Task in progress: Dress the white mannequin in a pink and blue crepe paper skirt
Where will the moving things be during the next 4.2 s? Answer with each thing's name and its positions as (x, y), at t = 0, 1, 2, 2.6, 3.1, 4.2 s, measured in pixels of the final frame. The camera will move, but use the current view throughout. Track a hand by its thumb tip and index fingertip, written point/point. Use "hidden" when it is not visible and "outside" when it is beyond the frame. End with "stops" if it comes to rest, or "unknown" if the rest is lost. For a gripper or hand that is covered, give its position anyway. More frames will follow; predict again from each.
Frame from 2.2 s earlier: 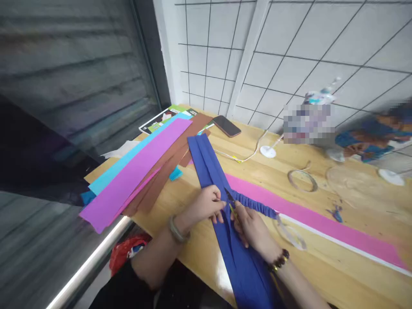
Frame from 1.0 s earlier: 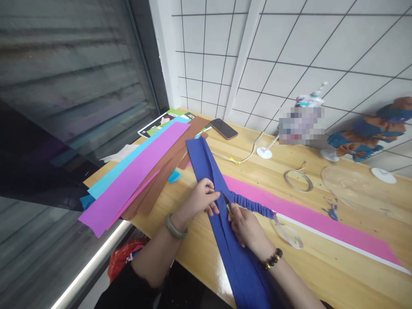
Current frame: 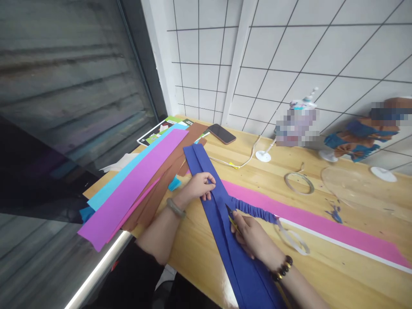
scissors: (231, 216) (226, 202) (226, 202) (226, 201) (225, 201) (221, 193)
wide dark blue crepe paper sheet: (228, 236) (224, 230) (224, 230) (224, 230) stops
right hand: (233, 211)/(234, 229) (228, 199)/(228, 215) (229, 201)/(228, 215) (229, 199)/(227, 213) (227, 198)/(226, 213) (223, 191)/(222, 203)

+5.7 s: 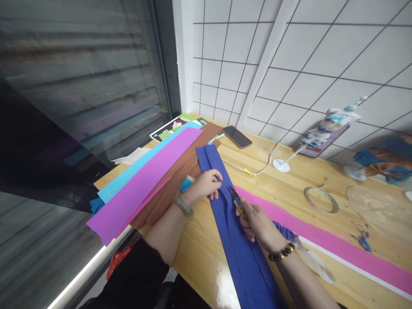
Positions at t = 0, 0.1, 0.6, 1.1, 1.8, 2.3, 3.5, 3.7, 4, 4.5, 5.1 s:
scissors: (236, 200) (235, 199) (231, 190) (231, 190) (231, 191) (230, 191) (226, 181) stops
wide dark blue crepe paper sheet: (236, 236) (235, 236) (235, 232) (235, 232) (234, 233) (235, 234) (233, 227) stops
left hand: (220, 186)/(221, 181) (220, 186)/(221, 180) (221, 186)/(219, 179) (222, 186)/(219, 179) (222, 185)/(219, 179) (220, 174)/(216, 169) (218, 177)/(219, 173) (218, 177)/(218, 173) (219, 177)/(218, 172) (219, 177)/(218, 172) (218, 175)/(217, 167)
right hand: (240, 198)/(239, 213) (238, 197)/(237, 211) (234, 188)/(232, 202) (233, 188)/(231, 200) (231, 189)/(231, 200) (231, 188)/(230, 200) (229, 180)/(226, 191) stops

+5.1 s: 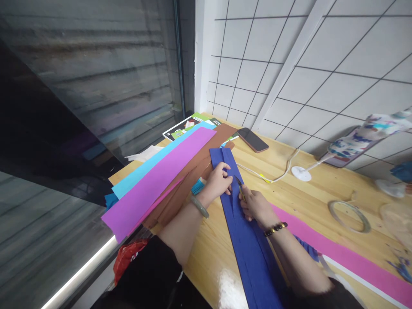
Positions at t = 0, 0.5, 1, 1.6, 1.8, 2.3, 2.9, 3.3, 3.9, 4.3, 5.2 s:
scissors: (241, 185) (240, 184) (238, 179) (237, 179) (237, 179) (236, 177) (236, 174) (237, 172) (237, 171) (236, 170) (235, 167)
wide dark blue crepe paper sheet: (246, 236) (246, 235) (245, 231) (245, 229) (245, 229) (244, 228) (245, 227) (245, 225) stops
right hand: (241, 187)/(241, 196) (243, 184)/(240, 195) (238, 178)/(237, 188) (239, 177)/(237, 187) (239, 177)/(238, 188) (238, 174)/(237, 185) (233, 174)/(231, 184) (234, 174)/(232, 183) (233, 175)/(233, 183) (233, 179)/(234, 182) (234, 171)/(234, 183)

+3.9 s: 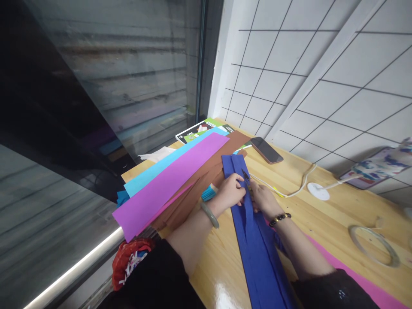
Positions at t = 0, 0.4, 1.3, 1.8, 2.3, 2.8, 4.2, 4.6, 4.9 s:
scissors: (248, 181) (248, 179) (247, 177) (247, 175) (246, 175) (245, 174) (244, 169) stops
wide dark blue crepe paper sheet: (254, 239) (254, 238) (253, 237) (253, 235) (253, 235) (252, 233) (251, 232) stops
left hand: (243, 191)/(245, 182) (243, 191)/(246, 183) (239, 181)/(240, 173) stops
right hand: (244, 185)/(244, 193) (244, 188)/(244, 191) (246, 180)/(245, 193) (243, 179)/(244, 190) (242, 181)/(243, 189) (242, 180)/(242, 186) (239, 180)/(239, 181) (238, 179)/(238, 179) (238, 175)/(239, 174)

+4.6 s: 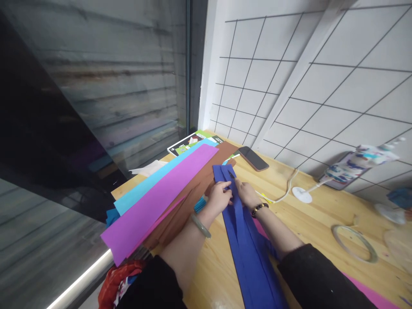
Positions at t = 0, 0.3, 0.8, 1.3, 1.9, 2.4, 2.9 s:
wide dark blue crepe paper sheet: (244, 241) (243, 239) (243, 238) (242, 235) (241, 233) (241, 231) (241, 229)

